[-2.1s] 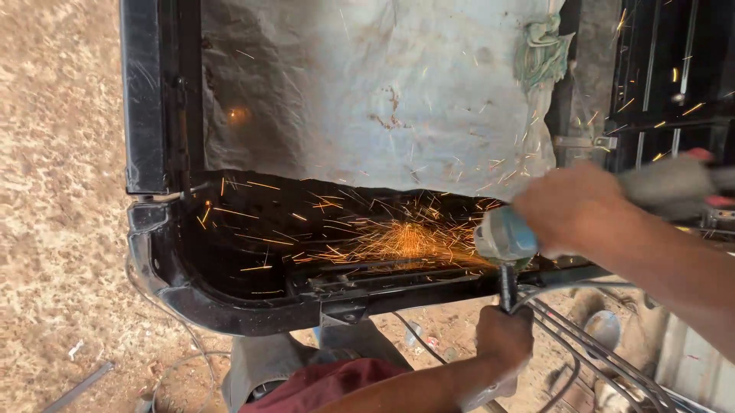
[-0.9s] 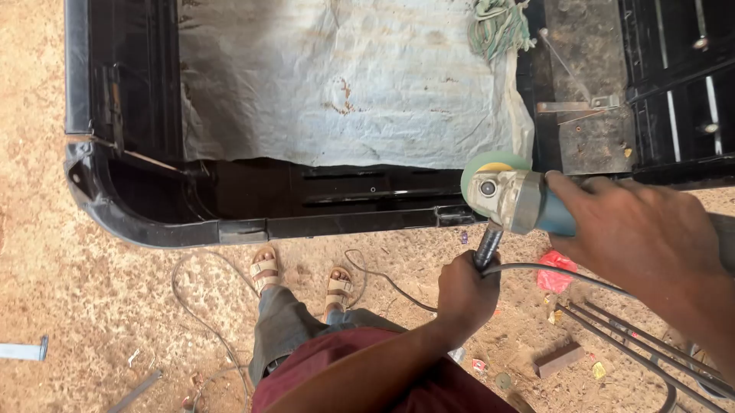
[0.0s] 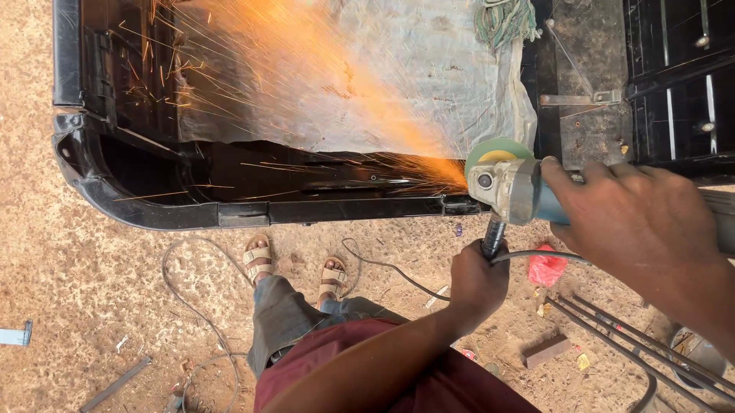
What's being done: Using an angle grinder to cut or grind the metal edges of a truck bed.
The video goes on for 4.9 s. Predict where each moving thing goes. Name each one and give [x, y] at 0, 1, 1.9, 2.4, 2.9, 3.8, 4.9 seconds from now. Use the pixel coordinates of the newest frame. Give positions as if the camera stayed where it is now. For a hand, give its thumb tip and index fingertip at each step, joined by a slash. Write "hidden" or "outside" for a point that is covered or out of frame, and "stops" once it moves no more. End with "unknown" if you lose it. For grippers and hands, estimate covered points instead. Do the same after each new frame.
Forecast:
blue and grey corded angle grinder: [547, 193] [535, 157] [506, 151] [498, 153] [491, 157] [582, 298] [547, 294]
left hand: [505, 246]/[499, 263] [524, 246]/[519, 270] [519, 238]/[516, 261] [519, 242]/[517, 265] [511, 239]/[511, 265] [539, 339]/[527, 354] [518, 339]/[511, 353]
right hand: [561, 240]/[563, 165] [574, 188]/[557, 147] [544, 167]/[528, 145] [526, 167]/[501, 146] [514, 171]/[494, 148] [616, 338]/[620, 284] [574, 317]/[572, 294]

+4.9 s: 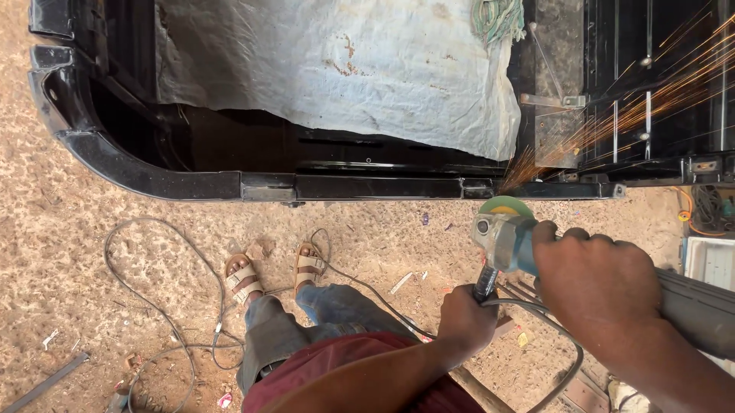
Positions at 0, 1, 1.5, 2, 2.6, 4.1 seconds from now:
blue and grey corded angle grinder: [531, 250] [504, 246] [503, 246] [522, 246] [577, 253] [525, 248]
left hand: [498, 297]/[491, 311] [480, 299]/[477, 314] [485, 300]/[478, 315] [497, 304]/[489, 315] [483, 271]/[476, 261] [491, 294]/[480, 307]
right hand: [562, 265]/[559, 244] [525, 257]/[522, 237] [529, 264]/[529, 256] [550, 276]/[551, 245] [554, 282]/[586, 261] [545, 294]/[554, 245]

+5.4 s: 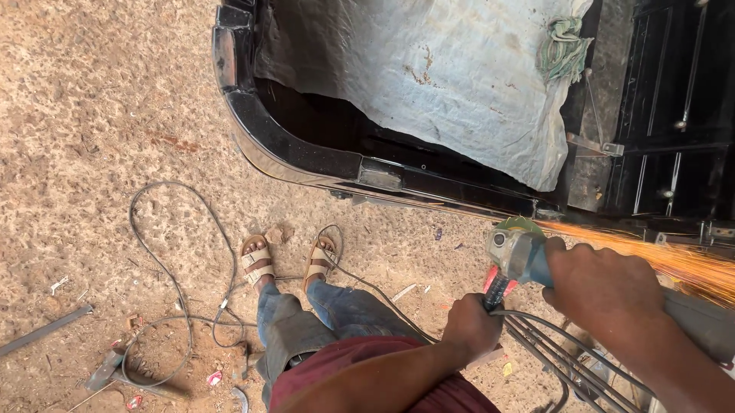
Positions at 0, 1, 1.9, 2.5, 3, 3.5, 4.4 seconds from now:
blue and grey corded angle grinder: [540, 260] [546, 265] [532, 293] [527, 294] [573, 281] [551, 190] [516, 191]
left hand: [505, 308]/[495, 325] [508, 318]/[497, 324] [454, 292]/[448, 288] [446, 290]/[435, 289] [516, 297]/[474, 287] [478, 243]/[444, 246] [459, 250]/[434, 253]
right hand: [549, 304]/[559, 262] [560, 311]/[574, 263] [503, 307]/[527, 294] [499, 308]/[526, 298] [548, 311]/[575, 290] [540, 236]/[570, 198] [506, 230]/[524, 195]

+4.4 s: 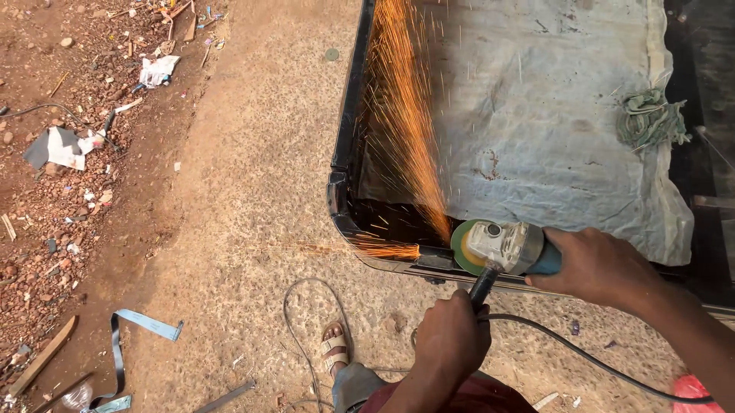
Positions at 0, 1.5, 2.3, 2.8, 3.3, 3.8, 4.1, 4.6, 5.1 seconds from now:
blue and grey corded angle grinder: [533, 251] [540, 297] [523, 305] [514, 302] [505, 300] [500, 298] [496, 294] [495, 294] [482, 290]
left hand: [486, 312]/[467, 316] [462, 324]/[450, 323] [494, 353]/[484, 366] [489, 353]/[482, 367] [485, 353]/[479, 369] [484, 354]/[479, 370] [481, 353]/[478, 367] [482, 354]/[478, 369] [470, 349]/[469, 359]
right hand: [531, 289]/[550, 253] [529, 326]/[562, 304] [539, 330]/[539, 294] [523, 333]/[525, 291] [511, 334]/[517, 290] [503, 330]/[512, 291] [500, 318]/[504, 284] [499, 319]/[502, 280] [483, 322]/[485, 275]

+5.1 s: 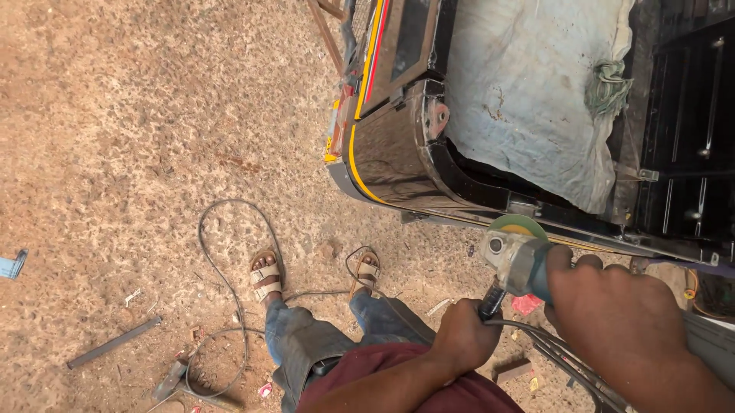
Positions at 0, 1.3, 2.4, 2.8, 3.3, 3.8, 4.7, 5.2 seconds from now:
blue and grey corded angle grinder: [540, 270] [527, 261] [558, 305] [540, 281] [534, 280] [542, 293] [654, 262] [622, 247]
left hand: [498, 319]/[488, 326] [495, 311]/[482, 324] [476, 321]/[465, 314] [467, 297]/[450, 292] [461, 297]/[445, 295] [487, 304]/[466, 296] [614, 297]/[570, 303] [587, 301]/[559, 321]
right hand: [564, 310]/[571, 262] [540, 302]/[552, 246] [534, 324]/[561, 290] [510, 293]/[530, 281] [508, 294]/[526, 283] [519, 311]/[540, 295] [634, 303]/[647, 260] [637, 288]/[636, 249]

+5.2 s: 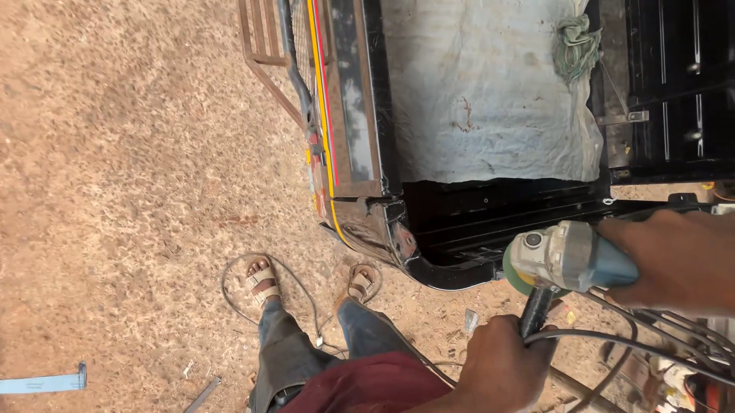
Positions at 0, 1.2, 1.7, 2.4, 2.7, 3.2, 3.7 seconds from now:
blue and grey corded angle grinder: [588, 257] [560, 249] [547, 252] [546, 245] [532, 239] [512, 235] [500, 233]
left hand: [555, 339]/[530, 362] [531, 333]/[515, 357] [526, 335]/[516, 359] [536, 325]/[528, 350] [531, 315]/[526, 347] [525, 315]/[530, 339] [522, 313]/[527, 337]
right hand: [614, 301]/[609, 247] [596, 279]/[592, 246] [585, 284]/[570, 244] [586, 275]/[564, 230] [571, 270]/[551, 226] [549, 259]/[544, 227] [534, 250]/[526, 220]

